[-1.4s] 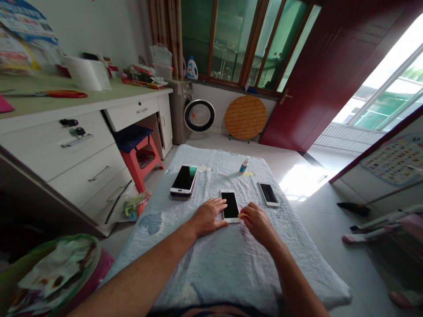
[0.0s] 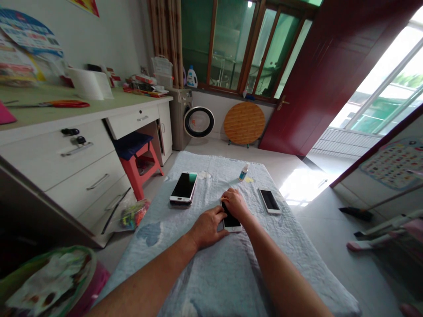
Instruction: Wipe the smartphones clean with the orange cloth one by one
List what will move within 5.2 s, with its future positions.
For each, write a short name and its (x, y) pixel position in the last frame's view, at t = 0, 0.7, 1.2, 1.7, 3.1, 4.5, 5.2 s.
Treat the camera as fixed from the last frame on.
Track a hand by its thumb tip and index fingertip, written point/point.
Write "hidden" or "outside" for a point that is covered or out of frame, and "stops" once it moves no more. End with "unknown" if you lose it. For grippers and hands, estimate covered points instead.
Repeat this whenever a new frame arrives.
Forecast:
orange cloth: (238, 211) (240, 213) (241, 210) (243, 208) (231, 187) hidden hidden
left hand: (229, 234)/(231, 218) (228, 233)/(228, 222) (233, 235)/(230, 215) (235, 233)/(229, 209) (230, 229)/(225, 201) (230, 234)/(226, 215) (231, 233)/(226, 216)
right hand: (224, 198)/(222, 201) (241, 213)/(237, 216) (240, 211)/(237, 214) (236, 208)/(235, 208) (227, 188)/(227, 189) (228, 194)/(227, 198) (231, 194)/(229, 198)

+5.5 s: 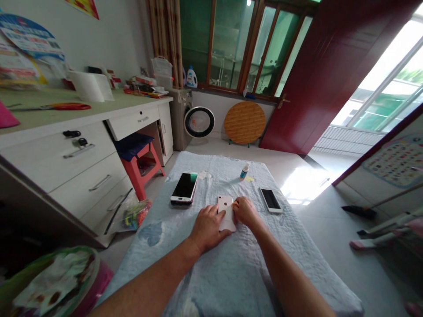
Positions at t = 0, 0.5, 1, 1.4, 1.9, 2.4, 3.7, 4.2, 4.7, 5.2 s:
orange cloth: (235, 204) (229, 203) (223, 201) (218, 200) (219, 202) hidden (229, 200) (232, 200) (222, 202) (222, 202)
left hand: (232, 233)/(226, 214) (231, 233)/(225, 212) (230, 232)/(226, 213) (231, 233)/(226, 213) (230, 233)/(226, 211) (228, 232)/(217, 198) (229, 233)/(226, 208) stops
right hand: (236, 204)/(234, 208) (239, 228)/(237, 233) (233, 197)/(231, 201) (217, 198)/(217, 204) (220, 201)/(219, 206) (218, 198)/(218, 203) (226, 200)/(225, 204) (229, 199)/(229, 205) (221, 199)/(222, 203) (221, 201)/(222, 205)

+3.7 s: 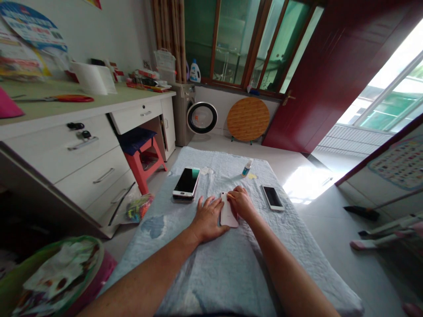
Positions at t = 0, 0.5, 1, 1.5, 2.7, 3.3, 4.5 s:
left hand: (230, 229)/(227, 204) (231, 229)/(227, 205) (232, 229)/(229, 205) (232, 229)/(229, 204) (230, 230)/(224, 192) (231, 231)/(227, 204) (225, 228)/(226, 205)

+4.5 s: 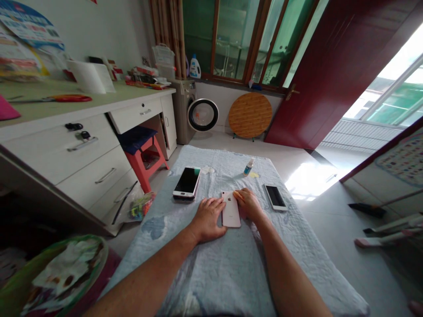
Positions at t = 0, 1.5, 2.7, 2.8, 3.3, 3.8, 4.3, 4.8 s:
orange cloth: (238, 197) (242, 231) (233, 228) (225, 227) (235, 229) (242, 223) (232, 196) (240, 212)
left hand: (226, 229)/(227, 205) (223, 217)/(226, 205) (224, 217)/(226, 205) (224, 216)/(227, 205) (224, 218)/(226, 205) (224, 220)/(227, 205) (229, 230)/(227, 205) (228, 229)/(227, 205)
right hand: (236, 195)/(234, 201) (240, 230)/(236, 233) (232, 229)/(230, 230) (225, 228)/(223, 228) (235, 229)/(233, 229) (241, 222)/(239, 226) (231, 194)/(231, 200) (238, 211)/(237, 215)

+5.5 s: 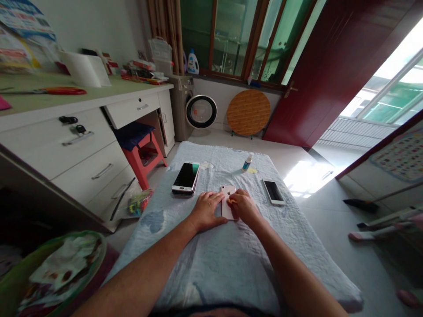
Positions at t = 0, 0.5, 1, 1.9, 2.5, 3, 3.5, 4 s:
orange cloth: (231, 202) (231, 199) (225, 195) (222, 189) (220, 186) (224, 185) (234, 187) (241, 209)
left hand: (227, 223)/(226, 197) (227, 223)/(226, 194) (226, 223)/(222, 187) (226, 221)/(220, 185) (227, 222)/(224, 201) (230, 221)/(229, 205) stops
right hand: (230, 200)/(229, 206) (230, 198)/(228, 203) (224, 195)/(223, 199) (220, 210)/(218, 214) (218, 186)/(219, 190) (223, 184)/(224, 188) (234, 184)/(234, 188) (241, 206)/(241, 215)

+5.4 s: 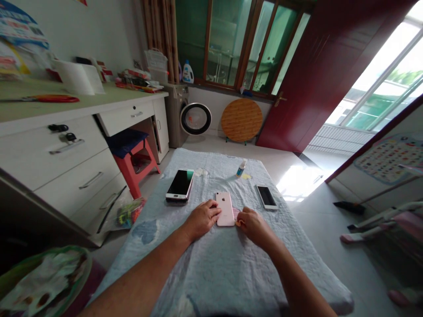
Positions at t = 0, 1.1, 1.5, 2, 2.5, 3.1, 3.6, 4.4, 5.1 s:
pink smartphone with white front: (225, 209) (225, 208) (225, 209) (224, 208) (225, 203) (228, 201) (225, 203) (224, 206) (251, 192)
orange cloth: (239, 223) (248, 194) (245, 198) (251, 202) stops
left hand: (219, 216)/(224, 212) (219, 218)/(224, 211) (217, 215)/(223, 209) (216, 210)/(221, 207) (216, 211)/(222, 207) (219, 210)/(219, 215) (213, 207)/(220, 205) (215, 213)/(221, 206) (214, 214)/(218, 204)
right hand: (241, 221)/(238, 226) (246, 195)/(244, 195) (245, 195)/(245, 200) (228, 207)/(231, 206) (225, 210)/(227, 198) (235, 206)/(230, 195) (224, 212)/(217, 204) (220, 212)/(227, 198) (248, 199)/(252, 186)

